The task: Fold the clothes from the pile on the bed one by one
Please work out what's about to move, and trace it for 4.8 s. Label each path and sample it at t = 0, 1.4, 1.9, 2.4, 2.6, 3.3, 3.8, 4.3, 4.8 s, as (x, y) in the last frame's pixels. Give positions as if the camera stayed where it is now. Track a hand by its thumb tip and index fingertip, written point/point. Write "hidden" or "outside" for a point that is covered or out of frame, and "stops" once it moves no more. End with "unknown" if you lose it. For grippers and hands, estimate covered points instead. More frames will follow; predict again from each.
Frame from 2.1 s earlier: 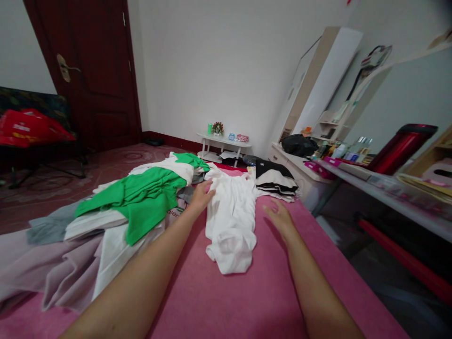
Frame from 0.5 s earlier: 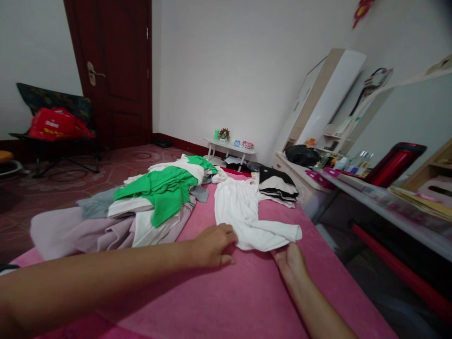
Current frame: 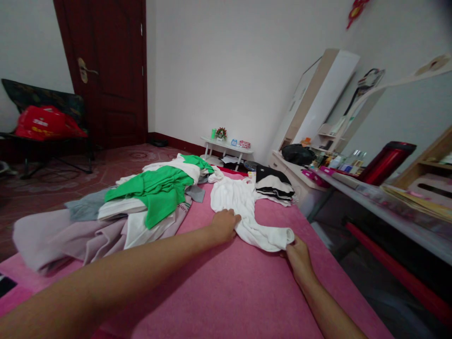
white sleeveless top: (242, 213) (231, 254) (236, 247) (237, 241) (234, 240) (235, 242) (236, 241) stops
left hand: (236, 230)/(238, 223) (195, 318)/(194, 322) (225, 204)/(221, 212) (221, 204)/(223, 203) (214, 201)/(215, 194) (211, 191)/(213, 188) (224, 194)/(221, 181) (225, 189)/(226, 189) (234, 193)/(234, 186)
right hand: (280, 238)/(280, 233) (283, 312)/(280, 306) (281, 238)/(284, 245) (262, 209)/(260, 207) (250, 206)/(249, 206) (254, 206)/(253, 205) (261, 202)/(273, 196) unknown

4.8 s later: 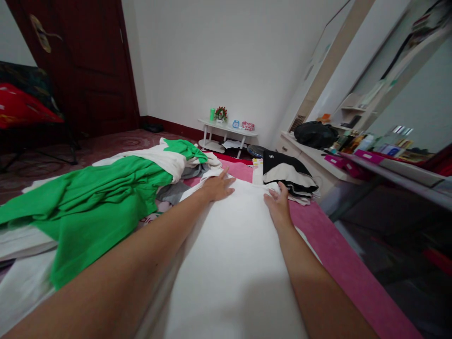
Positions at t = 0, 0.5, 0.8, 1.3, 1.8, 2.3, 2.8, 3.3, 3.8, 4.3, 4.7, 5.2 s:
white sleeveless top: (237, 254) (234, 269) (234, 286) (241, 306) (239, 290) (242, 285) (243, 289) (244, 284) (240, 317) (232, 327) (232, 306) (238, 292)
left hand: (233, 190)/(234, 180) (230, 209)/(229, 195) (225, 219)/(225, 203) (224, 220)/(224, 205) (223, 219)/(223, 205) (223, 219)/(224, 204) (223, 219)/(224, 204) (223, 219)/(224, 205) (223, 220)/(223, 205) (223, 221)/(223, 206) (197, 200)/(206, 186) (192, 193)/(191, 189)
right hand: (265, 194)/(277, 183) (251, 203)/(254, 193) (260, 231)/(261, 215) (338, 310)/(330, 298) unknown

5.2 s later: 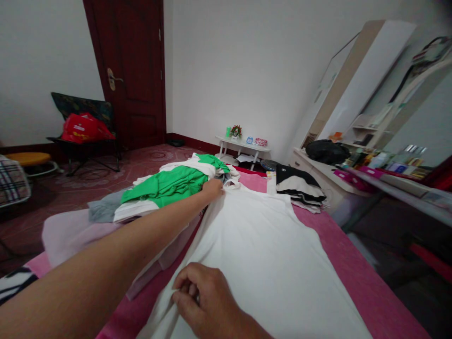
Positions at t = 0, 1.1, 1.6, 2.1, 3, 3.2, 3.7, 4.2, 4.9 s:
white sleeveless top: (260, 256) (256, 254) (262, 252) (271, 247) (268, 252) (266, 252) (266, 252) (266, 260) (266, 263)
left hand: (222, 194)/(220, 191) (161, 312)/(159, 295) unknown

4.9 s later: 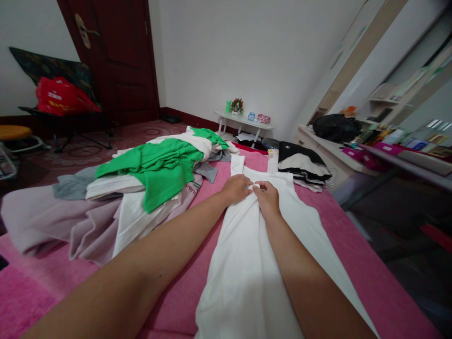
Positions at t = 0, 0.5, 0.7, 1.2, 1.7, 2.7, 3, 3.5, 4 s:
white sleeveless top: (263, 240) (262, 240) (263, 241) (261, 246) (268, 252) (269, 276) (269, 275) (278, 278) (281, 285)
left hand: (251, 191)/(253, 185) (251, 191)/(253, 185) (251, 191)/(253, 185) (251, 191)/(253, 185) (252, 193)/(253, 187) outside outside outside/(235, 316) outside
right hand: (254, 187)/(255, 184) (254, 186)/(255, 184) (254, 186)/(255, 184) (254, 189)/(258, 181) outside/(243, 336) outside outside (285, 314)/(284, 321) outside

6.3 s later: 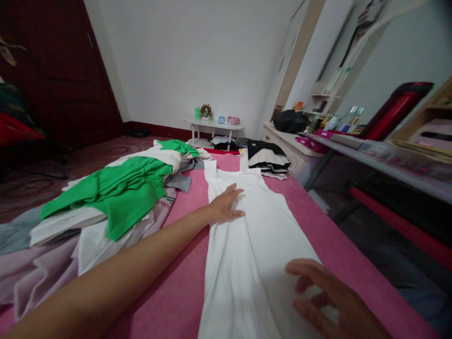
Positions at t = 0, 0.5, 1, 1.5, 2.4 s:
white sleeveless top: (251, 240) (259, 246) (240, 223) (240, 208) (239, 247)
left hand: (244, 214)/(243, 191) (250, 218)/(251, 214) (251, 230)/(251, 211) (248, 231)/(257, 226) (242, 219)/(251, 219)

